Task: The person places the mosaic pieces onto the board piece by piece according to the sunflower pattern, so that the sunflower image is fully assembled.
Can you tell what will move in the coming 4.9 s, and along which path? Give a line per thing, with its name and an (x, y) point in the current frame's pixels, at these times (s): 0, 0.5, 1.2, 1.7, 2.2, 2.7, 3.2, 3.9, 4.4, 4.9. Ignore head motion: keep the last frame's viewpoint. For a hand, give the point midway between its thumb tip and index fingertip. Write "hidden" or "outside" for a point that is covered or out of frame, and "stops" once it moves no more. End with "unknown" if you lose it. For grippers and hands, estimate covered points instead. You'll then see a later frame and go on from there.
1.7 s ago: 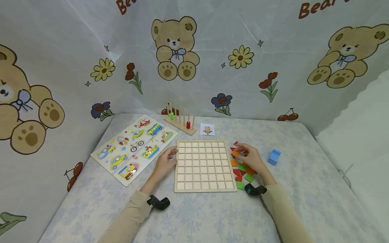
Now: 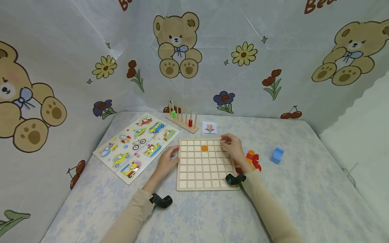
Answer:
red triangle tile: (239, 142) (239, 142) (220, 142) (211, 147) stops
red triangle tile: (235, 148) (235, 148) (235, 148) (235, 148) (235, 148) (235, 147) (233, 144) (198, 147) stops
right hand: (224, 140) (241, 139) (222, 140) (212, 145) (214, 144) (237, 144) (235, 142) (199, 145) (201, 145) (234, 144)

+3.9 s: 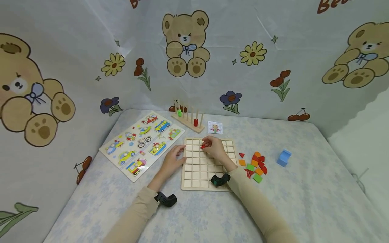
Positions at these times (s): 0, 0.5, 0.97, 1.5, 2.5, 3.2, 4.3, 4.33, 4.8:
orange circle tile: (257, 154) (257, 154) (257, 153) (256, 152) (210, 153) stops
orange square tile: (243, 163) (243, 163) (243, 163) (243, 163) (243, 163) hidden (220, 155) stops
right hand: (204, 145) (207, 145) (240, 145) (259, 151) (211, 153) (234, 155) (220, 153) stops

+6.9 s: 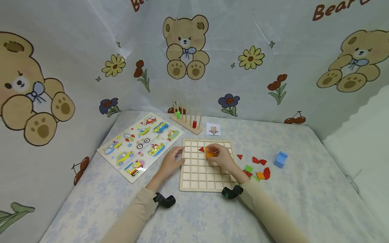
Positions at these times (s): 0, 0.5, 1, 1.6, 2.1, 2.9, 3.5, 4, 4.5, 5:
red triangle tile: (240, 157) (240, 157) (240, 156) (239, 156) (220, 160) (217, 162) stops
right hand: (210, 153) (201, 153) (224, 148) (243, 154) (221, 160) (217, 161) (232, 159) (251, 172) stops

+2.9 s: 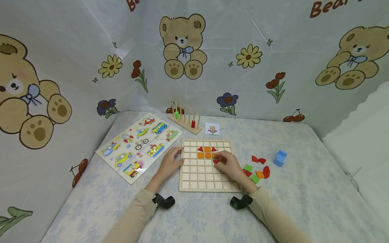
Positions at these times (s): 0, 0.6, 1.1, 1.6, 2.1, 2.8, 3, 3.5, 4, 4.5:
red triangle tile: (249, 173) (249, 173) (249, 173) (249, 173) (250, 175) (215, 163) (207, 161) (201, 161) stops
right hand: (216, 161) (231, 159) (251, 171) (250, 172) (250, 174) (216, 162) (207, 161) (200, 160) stops

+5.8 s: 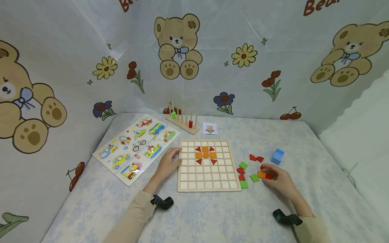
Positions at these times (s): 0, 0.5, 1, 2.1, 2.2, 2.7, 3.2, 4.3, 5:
orange square tile: (261, 174) (250, 165) (208, 160) stops
green square tile: (243, 165) (243, 165) (243, 165) (243, 165) (244, 164) (240, 162) (207, 169) stops
right hand: (265, 173) (252, 164) (210, 160) (245, 162) (246, 163) (243, 160) (209, 168) (228, 171) (254, 174)

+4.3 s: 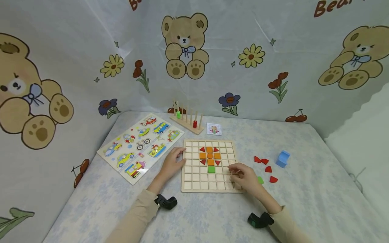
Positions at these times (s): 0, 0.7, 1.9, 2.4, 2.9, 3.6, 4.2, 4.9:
green square tile: (260, 180) (258, 178) (212, 176) stops
green square tile: (248, 186) (248, 186) (248, 186) (248, 186) (248, 186) (217, 185) (213, 185) (212, 185)
right hand: (232, 173) (259, 177) (216, 177) (248, 186) (249, 186) (219, 185) (217, 184) (246, 170)

